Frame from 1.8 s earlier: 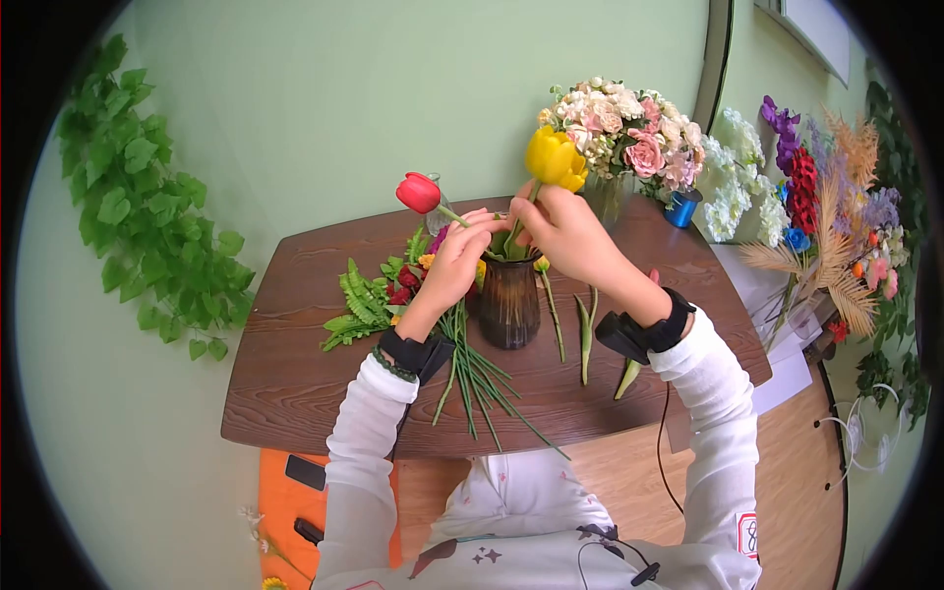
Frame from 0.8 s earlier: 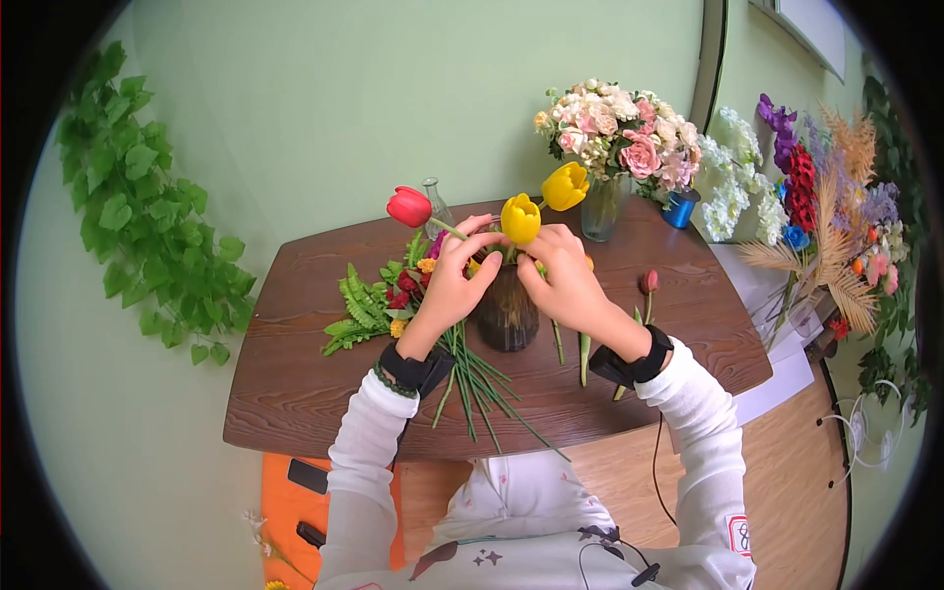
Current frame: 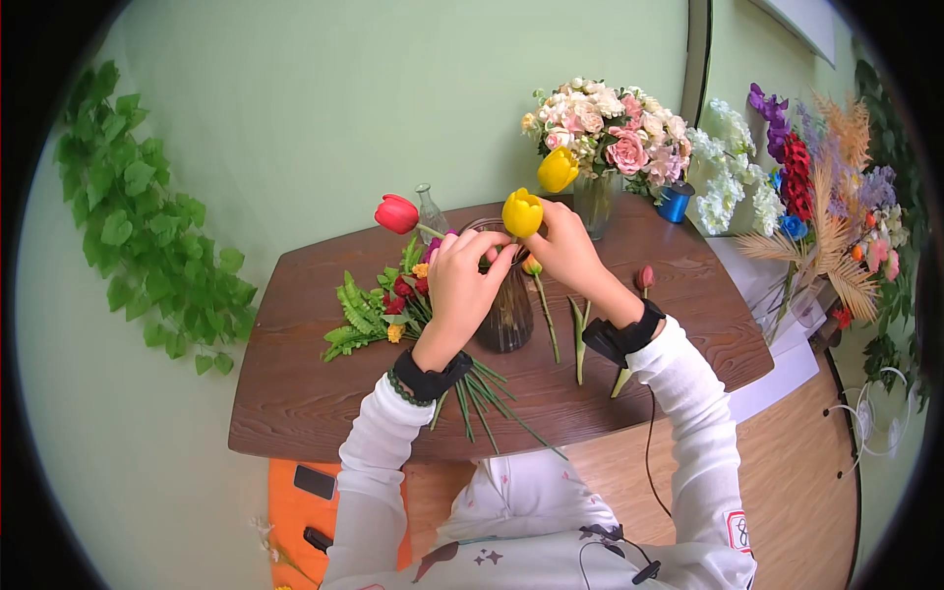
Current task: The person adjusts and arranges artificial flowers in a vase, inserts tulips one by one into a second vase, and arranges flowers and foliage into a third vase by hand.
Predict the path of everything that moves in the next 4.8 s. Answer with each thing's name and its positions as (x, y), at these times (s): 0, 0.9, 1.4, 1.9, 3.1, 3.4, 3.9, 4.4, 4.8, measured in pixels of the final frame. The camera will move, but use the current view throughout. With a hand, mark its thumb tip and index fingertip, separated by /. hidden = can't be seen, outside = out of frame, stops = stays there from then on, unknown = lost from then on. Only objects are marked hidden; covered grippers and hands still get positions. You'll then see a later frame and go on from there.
yellow tulip: (522, 214) (453, 225) (450, 227) (464, 238) (460, 242) (450, 237) (446, 231) (454, 222) (453, 222)
orange tulip with leaf: (580, 339) (580, 339) (580, 339) (580, 339) (575, 264) (579, 262) (618, 185) (697, 89) (587, 87)
left hand: (507, 253)/(500, 240) (467, 244)/(460, 231) (466, 247)/(463, 238) (476, 257)/(468, 247) (476, 255)/(474, 247) (469, 251)/(468, 249) (469, 249)/(474, 248) stops
right hand: (520, 228)/(514, 205) (526, 217)/(522, 208) (526, 218)/(522, 210) (526, 222)/(523, 212) (579, 290)/(592, 298) (585, 291)/(595, 298) (611, 232)/(607, 244) (617, 129)/(601, 140) (548, 155)/(545, 160)

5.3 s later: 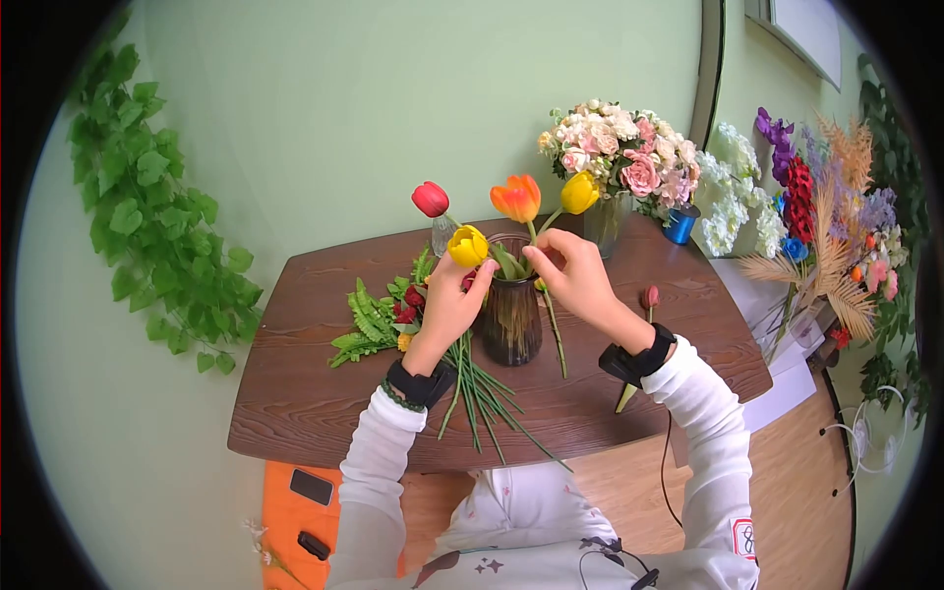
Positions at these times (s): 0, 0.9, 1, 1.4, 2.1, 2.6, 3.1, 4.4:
orange tulip with leaf: (518, 199) (582, 163) (607, 157) (609, 170) (557, 160) (542, 233) (503, 253) (572, 171)
left hand: (488, 266)/(492, 264) (487, 264)/(485, 244) (486, 265)/(485, 242) (491, 265)/(493, 266) (496, 270)/(497, 270) (492, 266)/(493, 254) (487, 266)/(485, 254) (487, 260)/(488, 264)
right hand: (530, 251)/(541, 252) (546, 203)/(537, 189) (557, 189)/(550, 179) (562, 195)/(554, 183) (543, 205)/(538, 202) (540, 258)/(532, 247) (529, 272)/(528, 261) (536, 223)/(528, 214)

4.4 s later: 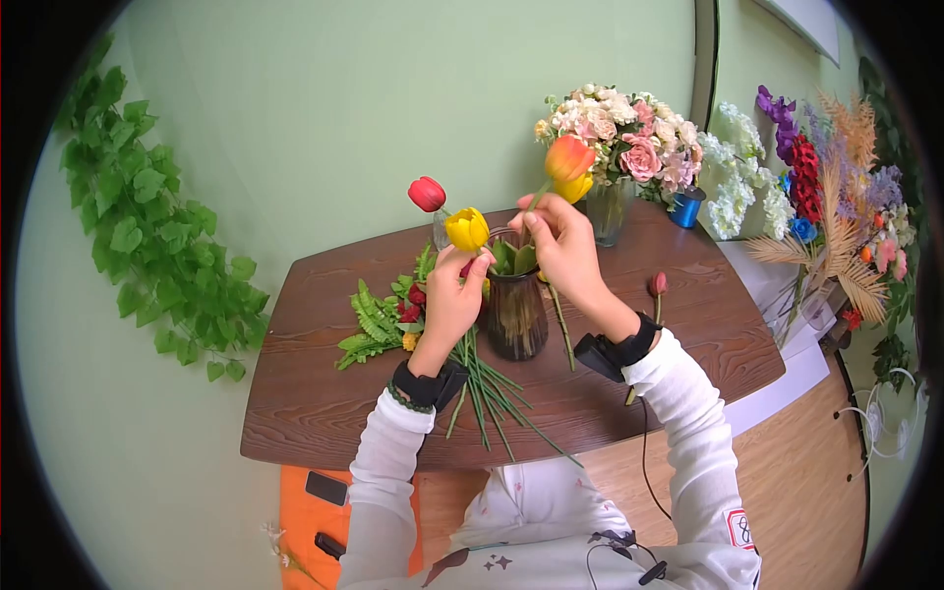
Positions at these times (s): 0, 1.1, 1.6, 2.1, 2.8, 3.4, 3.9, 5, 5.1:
yellow tulip: (466, 229) (471, 234) (467, 231) (475, 201) stops
orange tulip with leaf: (568, 159) (544, 275) (550, 247) (556, 249) (453, 249) stops
mauve tulip with leaves: (658, 283) (658, 283) (658, 283) (658, 283) (658, 284) (664, 244) (762, 102) (568, 89) (564, 93)
left hand: (485, 256)/(487, 260) (490, 263)/(488, 253) (481, 265)/(472, 247) (464, 269)/(462, 263) (530, 288)/(465, 249) (515, 297)/(501, 250) (508, 276)/(487, 240) (501, 255)/(511, 244) (505, 258)/(512, 243)
right hand: (533, 215)/(524, 206) (527, 277)/(521, 261) (534, 270)/(535, 251) (558, 271)/(559, 247) (658, 303)/(662, 306) (656, 281)/(657, 286) (714, 128)/(702, 129) (548, 138)/(541, 147) (544, 141)/(538, 153)

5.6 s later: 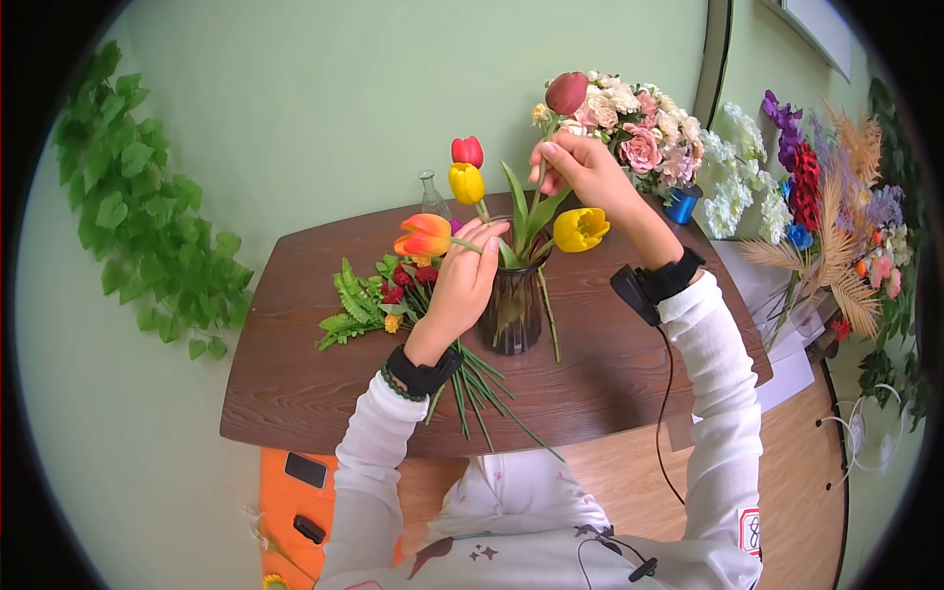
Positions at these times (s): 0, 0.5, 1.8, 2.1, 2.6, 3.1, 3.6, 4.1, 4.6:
red tulip: (468, 152) (468, 152) (468, 152) (468, 152) (468, 152) (468, 152) (468, 152) (468, 152) (524, 148)
yellow tulip: (466, 183) (466, 183) (466, 183) (466, 183) (466, 183) (468, 182) (460, 183) (454, 185) (445, 184)
orange tulip with leaf: (423, 237) (423, 237) (423, 237) (423, 237) (450, 224) stops
mauve tulip with leaves: (566, 94) (561, 98) (539, 128) (550, 129) (539, 121) (543, 125) (563, 136) stops
left hand: (493, 240)/(503, 226) (491, 241)/(500, 226) (490, 239)/(495, 223) (489, 240)/(493, 223) (470, 251)/(465, 219) (478, 216)/(480, 209) (479, 213)/(483, 216) (480, 210)/(489, 207) (478, 210)/(481, 216)
right hand: (545, 144)/(534, 164) (527, 173)/(524, 186) (518, 223)/(519, 225) (519, 225)/(519, 226) (523, 217)/(529, 195) (521, 227)/(528, 216) (536, 239)/(534, 222) (527, 228)/(536, 223) (529, 229)/(538, 223)

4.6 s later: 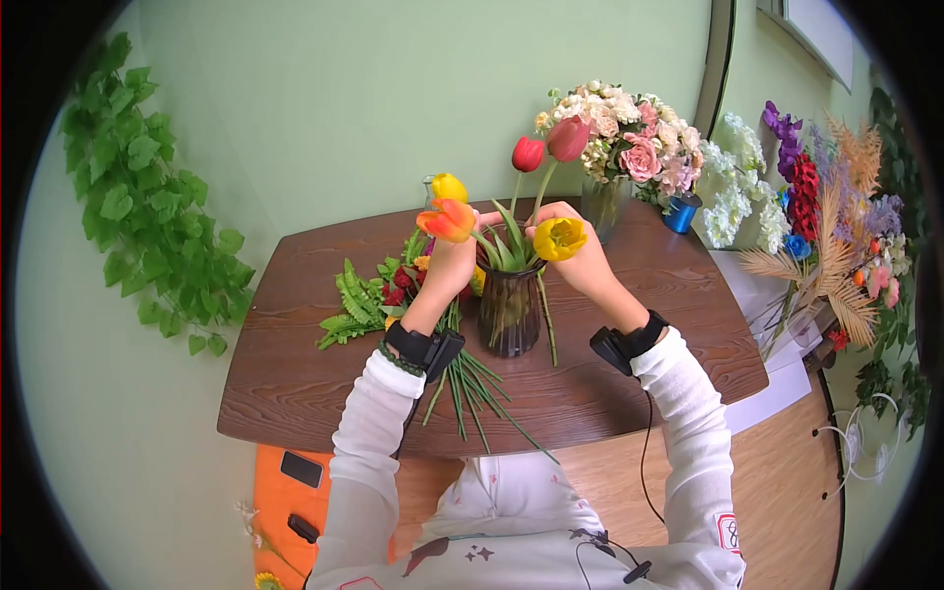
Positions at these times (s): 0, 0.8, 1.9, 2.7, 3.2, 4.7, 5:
red tulip: (527, 155) (505, 154) (519, 153) (495, 156) stops
yellow tulip: (448, 189) (461, 187) (463, 184) (470, 184) (455, 185) (464, 213) (466, 216)
orange tulip with leaf: (448, 221) (448, 221) (448, 221) (448, 221) (448, 221) (517, 224) (512, 226)
orange tulip with bare stem: (549, 317) (549, 317) (549, 317) (551, 310) (555, 310) (619, 139) (567, 134)
left hand: (480, 215)/(483, 221) (484, 217)/(489, 218) (483, 217)/(489, 217) (486, 225)/(490, 221) (481, 229)/(488, 218) (502, 242)/(504, 234) (503, 240)/(502, 246)
right hand: (530, 234)/(538, 229) (541, 187)/(525, 195) (511, 201)/(505, 210) (540, 291)/(551, 304) (544, 299)/(554, 308) (562, 206)/(577, 210) (542, 209)/(558, 211)

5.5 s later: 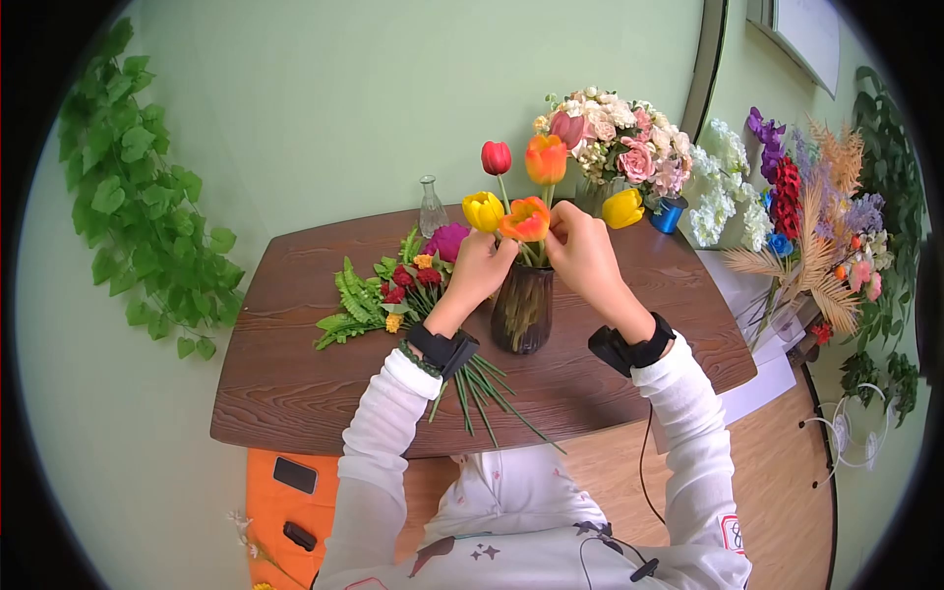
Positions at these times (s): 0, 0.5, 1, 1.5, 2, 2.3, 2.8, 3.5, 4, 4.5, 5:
dark ribbed glass vase: (521, 308) (521, 308) (521, 308) (521, 308) (521, 308) (523, 301) (525, 287) (499, 234) (489, 209) (484, 199) (484, 199)
yellow tulip: (482, 211) (476, 210) (479, 206) (472, 206) (458, 137) stops
orange tulip with leaf: (525, 220) (515, 219) (511, 219) (505, 220) (479, 136) stops
orange tulip with bare stem: (546, 159) (541, 167) (535, 171) (531, 170) (497, 112) stops
left hand: (514, 236)/(510, 243) (510, 238)/(513, 238) (511, 236)/(510, 223) (508, 233)/(499, 211) (488, 286)/(471, 251) (478, 310)/(473, 283) (460, 346)/(453, 308) (429, 353)/(424, 313) (431, 343)/(427, 310) (419, 310)/(417, 296) (413, 306)/(415, 296)
right hand: (541, 230)/(551, 230) (540, 224)/(553, 227) (544, 219)/(552, 216) (547, 221)/(556, 216) (527, 305)/(563, 271) (510, 308)/(539, 269) (516, 295)/(544, 249) (490, 242)/(515, 212) (479, 217)/(501, 187) (493, 217)/(521, 209) (421, 216)/(425, 200)

